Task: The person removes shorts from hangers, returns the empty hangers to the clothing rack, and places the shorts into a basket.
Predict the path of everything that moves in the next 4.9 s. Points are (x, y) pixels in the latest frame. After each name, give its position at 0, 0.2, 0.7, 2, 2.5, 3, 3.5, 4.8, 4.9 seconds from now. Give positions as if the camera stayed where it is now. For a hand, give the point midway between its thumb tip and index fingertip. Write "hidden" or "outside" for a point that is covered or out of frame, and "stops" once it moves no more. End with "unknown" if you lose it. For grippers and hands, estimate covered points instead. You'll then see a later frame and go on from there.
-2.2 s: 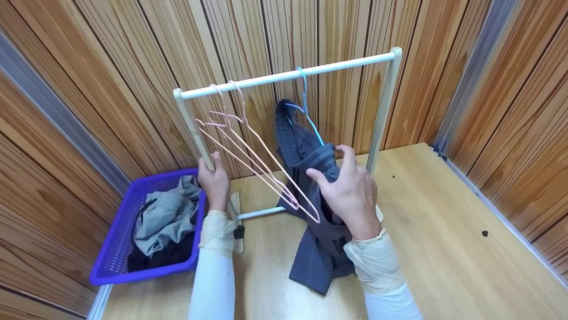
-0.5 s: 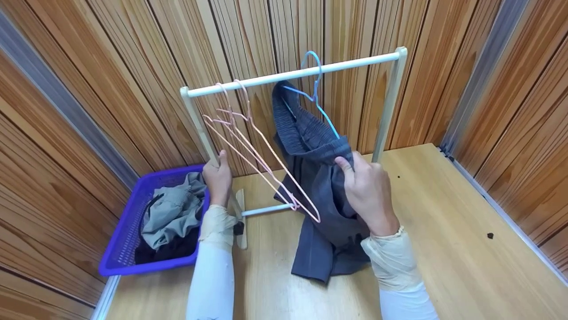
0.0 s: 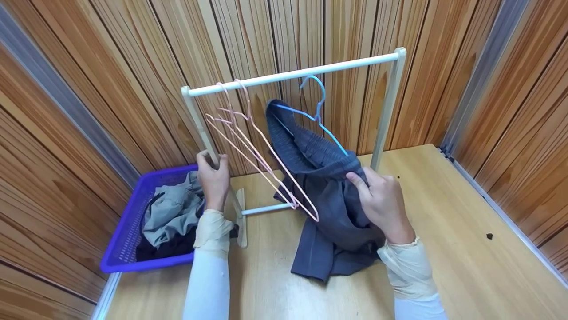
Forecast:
dark grey shorts: (328, 197) (330, 204) (334, 218) (323, 232) (314, 238) (314, 236) stops
blue hanger: (319, 132) (319, 142) (321, 169) (320, 212) (309, 214) (312, 215) (311, 211) (305, 210) (305, 210)
left hand: (224, 155) (221, 160) (234, 183) (276, 217) (273, 223) (275, 224) (274, 220) (278, 215) (277, 215)
right hand: (361, 183) (365, 191) (368, 209) (371, 230) (360, 225) (350, 213) (347, 211) (344, 207) (347, 205)

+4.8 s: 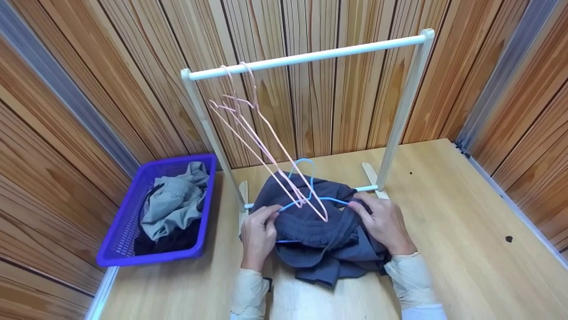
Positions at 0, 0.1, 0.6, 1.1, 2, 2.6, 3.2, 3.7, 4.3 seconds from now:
dark grey shorts: (318, 233) (317, 233) (327, 231) (328, 228) (331, 229) (337, 229) (340, 228) (338, 230) (333, 231)
blue hanger: (312, 206) (312, 206) (309, 203) (308, 202) (306, 198) (306, 195) (314, 189) (323, 190) (320, 191)
left hand: (283, 211) (282, 210) (279, 210) (280, 211) (271, 210) (268, 210) (276, 206) (286, 205) (283, 205)
right hand: (355, 204) (357, 202) (379, 194) (392, 192) (410, 195) (428, 195) (425, 196) (410, 200) (392, 206)

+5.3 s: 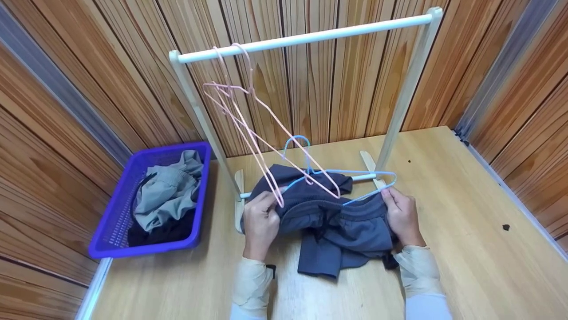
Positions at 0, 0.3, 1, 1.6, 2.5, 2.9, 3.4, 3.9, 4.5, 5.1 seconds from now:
dark grey shorts: (328, 220) (329, 220) (326, 223) (324, 223) (318, 224) (318, 223) (317, 224) (318, 224) (312, 223) (310, 223)
blue hanger: (321, 182) (324, 182) (323, 187) (321, 190) (319, 194) (320, 195) (321, 195) (327, 196) (335, 200) (348, 192)
left hand: (283, 196) (287, 195) (290, 202) (289, 203) (290, 202) (291, 202) (289, 201) (279, 201) (263, 201) (255, 203)
right hand: (390, 197) (390, 196) (388, 193) (373, 183) (373, 204) (373, 204) (374, 204) (381, 203) (389, 203) (409, 201)

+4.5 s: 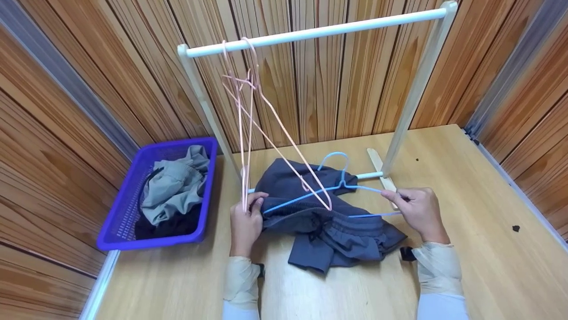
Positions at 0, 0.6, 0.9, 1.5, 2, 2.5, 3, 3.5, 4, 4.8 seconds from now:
blue hanger: (341, 197) (355, 190) (354, 189) (353, 189) (352, 177) (348, 157) (350, 141) (347, 140) (343, 133) hidden
left hand: (269, 197) (261, 199) (260, 200) (256, 196) (248, 188) (240, 185) (227, 169) (225, 140) (226, 125) unknown
right hand: (396, 202) (417, 200) (416, 199) (413, 199) (413, 194) (410, 188) (406, 181) (403, 180) (398, 177) unknown

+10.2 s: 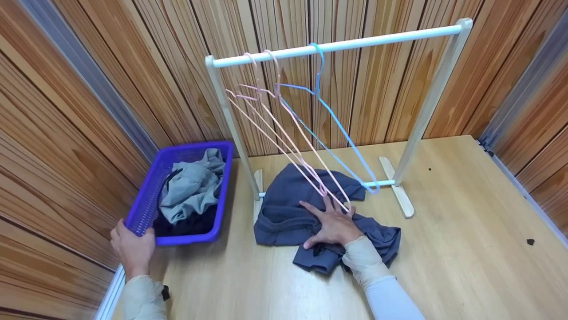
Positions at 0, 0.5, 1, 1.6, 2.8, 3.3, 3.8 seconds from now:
dark grey shorts: (316, 222) (317, 222) (318, 225) (316, 230) (289, 235) (239, 219) hidden
right hand: (307, 224) (309, 224) (310, 223) (313, 228) (292, 217) (250, 201) unknown

